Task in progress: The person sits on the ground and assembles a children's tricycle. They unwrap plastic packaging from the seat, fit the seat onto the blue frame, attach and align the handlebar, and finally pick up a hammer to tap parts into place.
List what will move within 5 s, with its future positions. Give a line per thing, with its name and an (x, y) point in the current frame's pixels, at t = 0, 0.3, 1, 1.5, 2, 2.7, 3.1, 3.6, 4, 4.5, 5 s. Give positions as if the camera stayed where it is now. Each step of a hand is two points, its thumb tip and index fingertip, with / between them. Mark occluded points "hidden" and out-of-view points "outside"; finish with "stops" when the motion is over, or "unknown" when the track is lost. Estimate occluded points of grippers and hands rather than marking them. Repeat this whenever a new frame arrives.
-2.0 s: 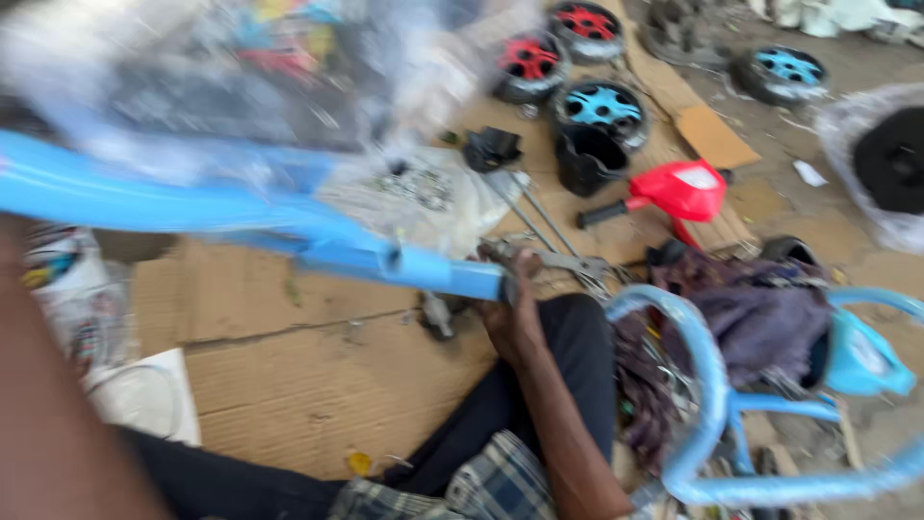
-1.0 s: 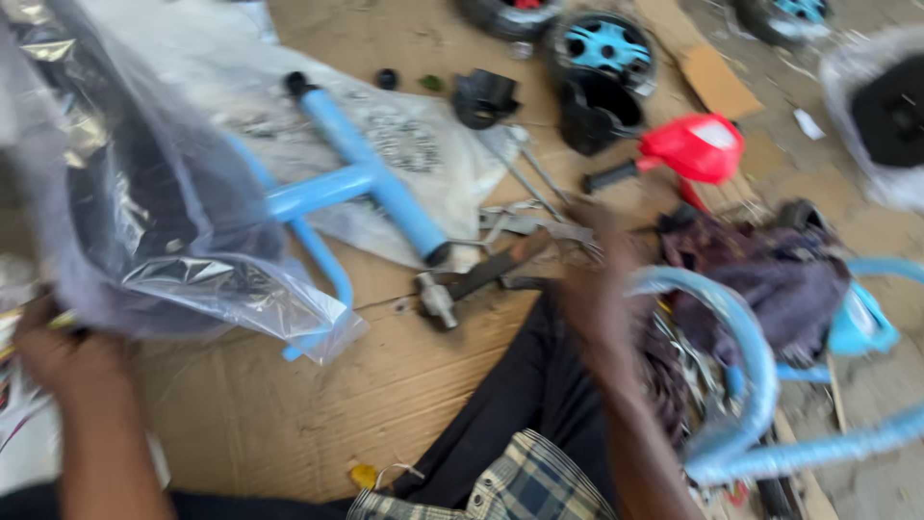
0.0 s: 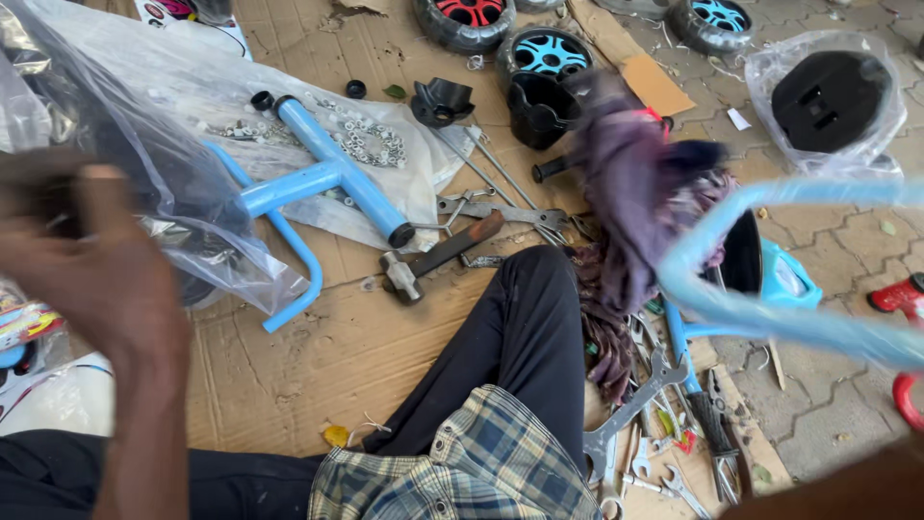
curved light blue handlebar tube: (686, 274) (489, 237) (387, 289) (381, 264) (362, 251) (300, 159) (327, 156) (332, 179) (284, 175) (319, 168) (284, 200)
purple patterned cloth: (635, 195) (612, 212) stops
strip of clear plastic wrap: (700, 289) (528, 253) (446, 316) (429, 288) (434, 304) (420, 222) (405, 236) (402, 288) (375, 296) (405, 243) (333, 43)
left hand: (113, 187)/(96, 179) (330, 192)/(380, 214) (315, 216)/(325, 238) (314, 186)/(328, 206) (304, 155)/(316, 177) (318, 146)/(339, 166) (325, 116)/(351, 156) (344, 131)/(347, 153) (252, 15)/(270, 54) (297, 87)/(317, 117) (328, 89)/(298, 121)
right hand: (913, 269)/(881, 252) (869, 89)/(824, 92) (602, 102)/(582, 119) (477, 272)/(446, 276) (618, 237)/(598, 222) (594, 115)/(583, 123) (580, 170)/(572, 176) (568, 273)/(572, 256) (602, 204)/(597, 200) (560, 188)/(552, 190) (546, 361)/(537, 334)

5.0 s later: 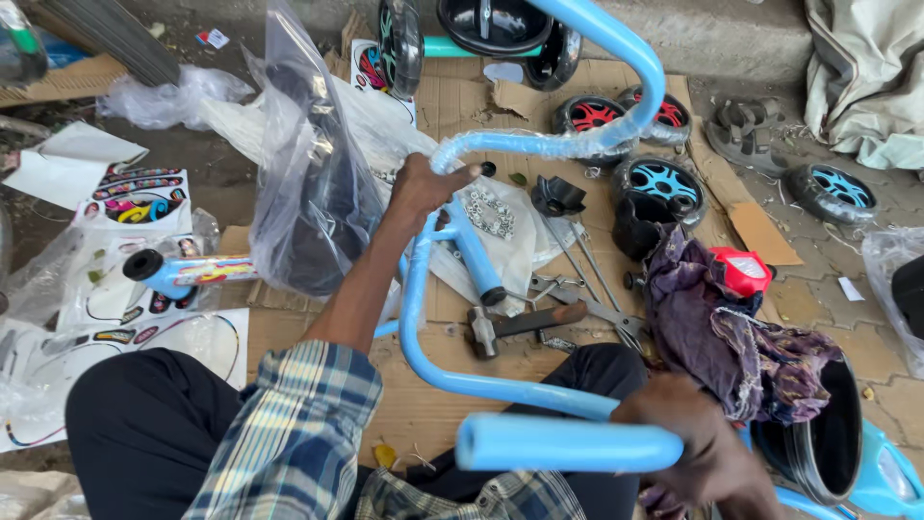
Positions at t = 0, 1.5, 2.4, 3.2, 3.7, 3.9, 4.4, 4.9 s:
curved light blue handlebar tube: (423, 246) (456, 154) (489, 256) (510, 250) (510, 245) (513, 242) (503, 242) (501, 251)
strip of clear plastic wrap: (505, 144) (508, 75) (497, 250) (518, 243) (539, 223) (543, 222) (564, 191) (581, 146)
left hand: (482, 173)/(449, 189) (508, 157)/(463, 139) (440, 305)/(413, 248) (446, 280)/(415, 215) (459, 281)/(428, 207) (453, 272)/(433, 204) (450, 274)/(415, 195) (455, 295)/(455, 231)
right hand: (614, 458)/(611, 429) (615, 377)/(605, 334) (579, 216)/(598, 162) (593, 223)/(613, 158) (588, 193)/(583, 151) (601, 217)/(614, 139) (579, 177)/(568, 141) (557, 209)/(537, 174)

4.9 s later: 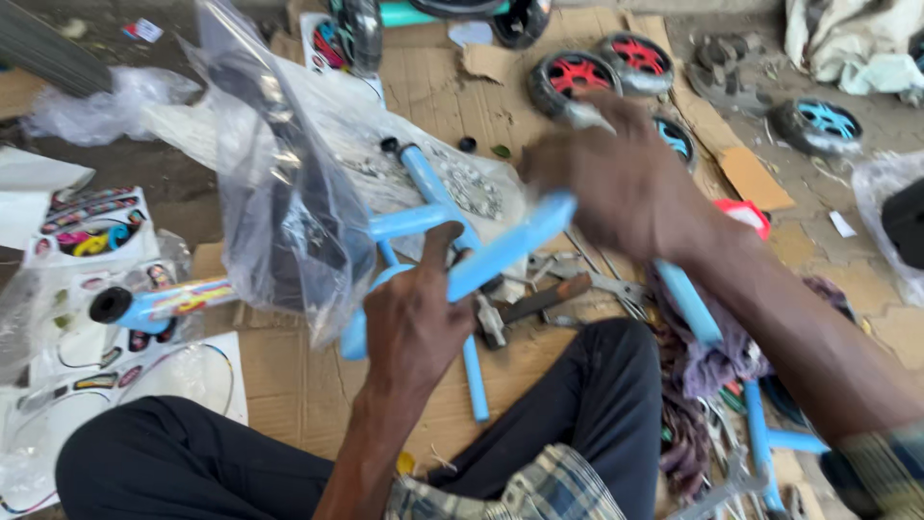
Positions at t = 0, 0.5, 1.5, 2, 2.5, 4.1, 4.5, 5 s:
curved light blue handlebar tube: (505, 248) (520, 282) (346, 209) (441, 260) (389, 248) (500, 252) (753, 202) (689, 404)
strip of clear plastic wrap: (585, 123) (590, 159) (709, 210) (720, 293) (736, 234) (112, 180) stops
left hand: (459, 299)/(451, 231) (479, 373)/(458, 297) (410, 249)/(430, 249) (477, 295)/(497, 307) (421, 260)/(451, 251) (563, 256)/(558, 261) (754, 146)/(797, 199) (286, 358)/(317, 352)
right hand: (562, 195)/(539, 161) (568, 199)/(576, 191) (799, 365)/(804, 331) (779, 305)/(790, 283) (691, 294)/(710, 256) (726, 313)/(737, 204) (689, 398)/(714, 344) (824, 309)/(815, 356)

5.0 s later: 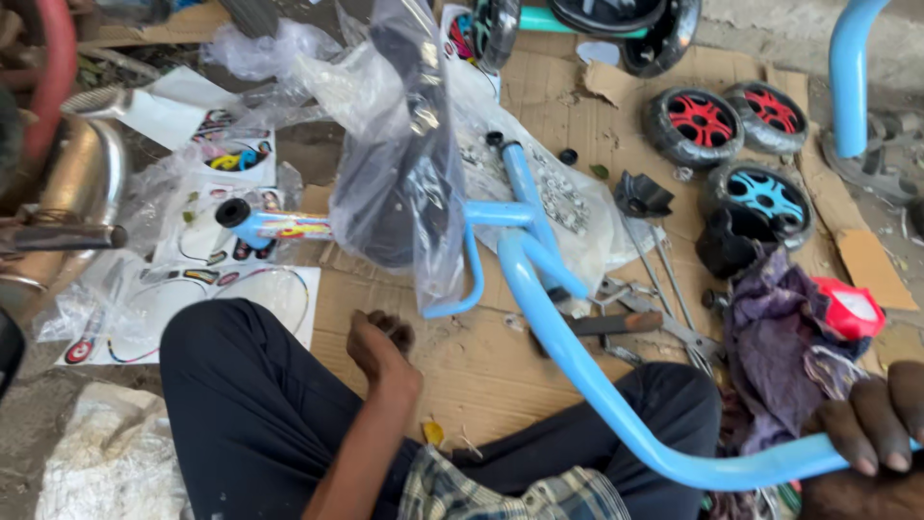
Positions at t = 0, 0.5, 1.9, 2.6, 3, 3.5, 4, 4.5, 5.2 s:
blue tricycle frame with plastic-covered black seat: (397, 202) (394, 194) (465, 154) (505, 157) (488, 156) (502, 175) (518, 190) (556, 195) (528, 166)
curved light blue handlebar tube: (751, 471) (802, 436) (881, 134) (806, 281) (742, 246) (642, 328) (763, 302) (754, 360) (854, 363)
left hand: (355, 305)/(382, 309) (338, 224)/(358, 202) (439, 106)/(382, 72) (499, 130)/(434, 70) (466, 130)/(414, 79) (497, 135)/(432, 76) (546, 152)/(461, 86) (576, 149)/(508, 98) (579, 148)/(533, 123)
right hand: outside/(923, 463) (922, 397)/(884, 362) outside (863, 268)/(844, 253) (789, 186)/(774, 223) (706, 199)/(685, 185) (730, 322)/(735, 302) (687, 484)/(683, 443) outside

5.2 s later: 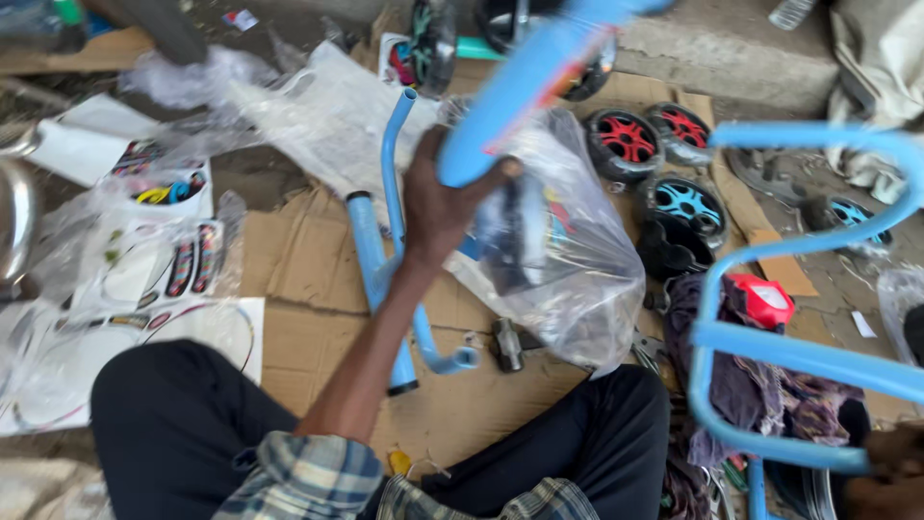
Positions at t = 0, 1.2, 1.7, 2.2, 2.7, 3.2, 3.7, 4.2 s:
blue tricycle frame with plastic-covered black seat: (469, 188) (385, 157) (380, 157) (382, 163) (395, 160) (420, 154) stops
curved light blue handlebar tube: (765, 347) (636, 185) (646, 210) (650, 227) (640, 232) (632, 211) (624, 213) (631, 210)
left hand: (514, 169)/(471, 147) (420, 173)/(386, 148) (412, 173)/(384, 149) (418, 177)/(389, 152) (362, 157)/(376, 155) (299, 94)/(318, 78) (288, 93)/(316, 87) (268, 81)/(321, 87)
right hand: (872, 413)/(872, 421) (701, 111)/(674, 123) (674, 111)/(665, 145) (671, 156)/(669, 175) (670, 146)/(662, 174) (686, 122)/(664, 140) (685, 111)/(656, 134) (681, 114)/(659, 132)

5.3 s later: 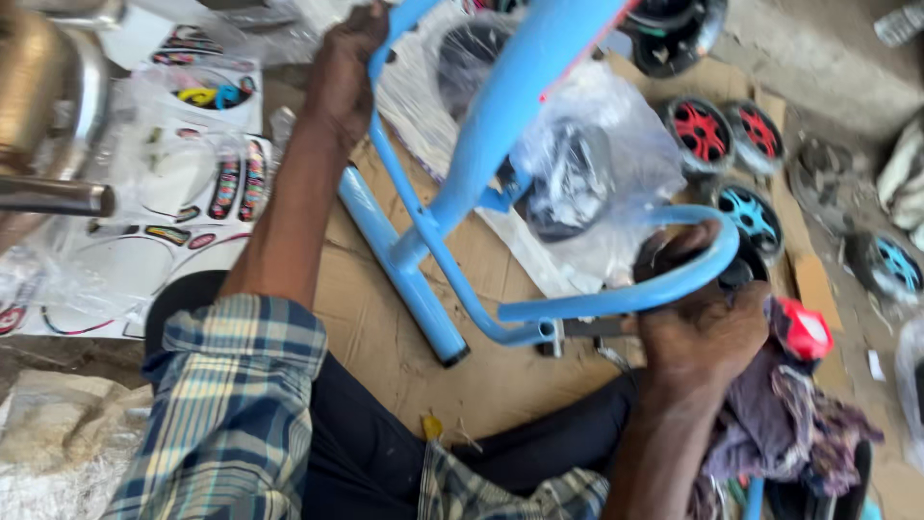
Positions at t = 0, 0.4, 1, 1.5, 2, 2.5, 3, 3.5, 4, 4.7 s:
blue tricycle frame with plastic-covered black seat: (498, 123) (498, 132) (524, 117) (528, 130) (497, 156) (505, 155) (498, 165) (509, 165) (514, 171) (530, 156)
curved light blue handlebar tube: (693, 274) (719, 243) (735, 209) (740, 236) (727, 244) (713, 249) (705, 258) (703, 258) (705, 253) (711, 248)
left hand: (382, 7)/(400, 2) (384, 6)/(404, 17) (399, 60)/(410, 4) (409, 67)/(418, 16) (507, 258)/(489, 215) (590, 338)/(582, 296) (581, 339)/(582, 303) (592, 337)/(593, 295) (588, 327)/(595, 296) (585, 322)/(608, 286)
right hand: (756, 270)/(717, 239) (811, 221)/(734, 186) (737, 149)/(750, 148) (740, 167)/(751, 170) (747, 180)/(755, 179) (735, 188)/(747, 186) (735, 193)/(742, 197) (735, 190)/(745, 194) (741, 189)/(749, 196) (737, 189)/(742, 205)

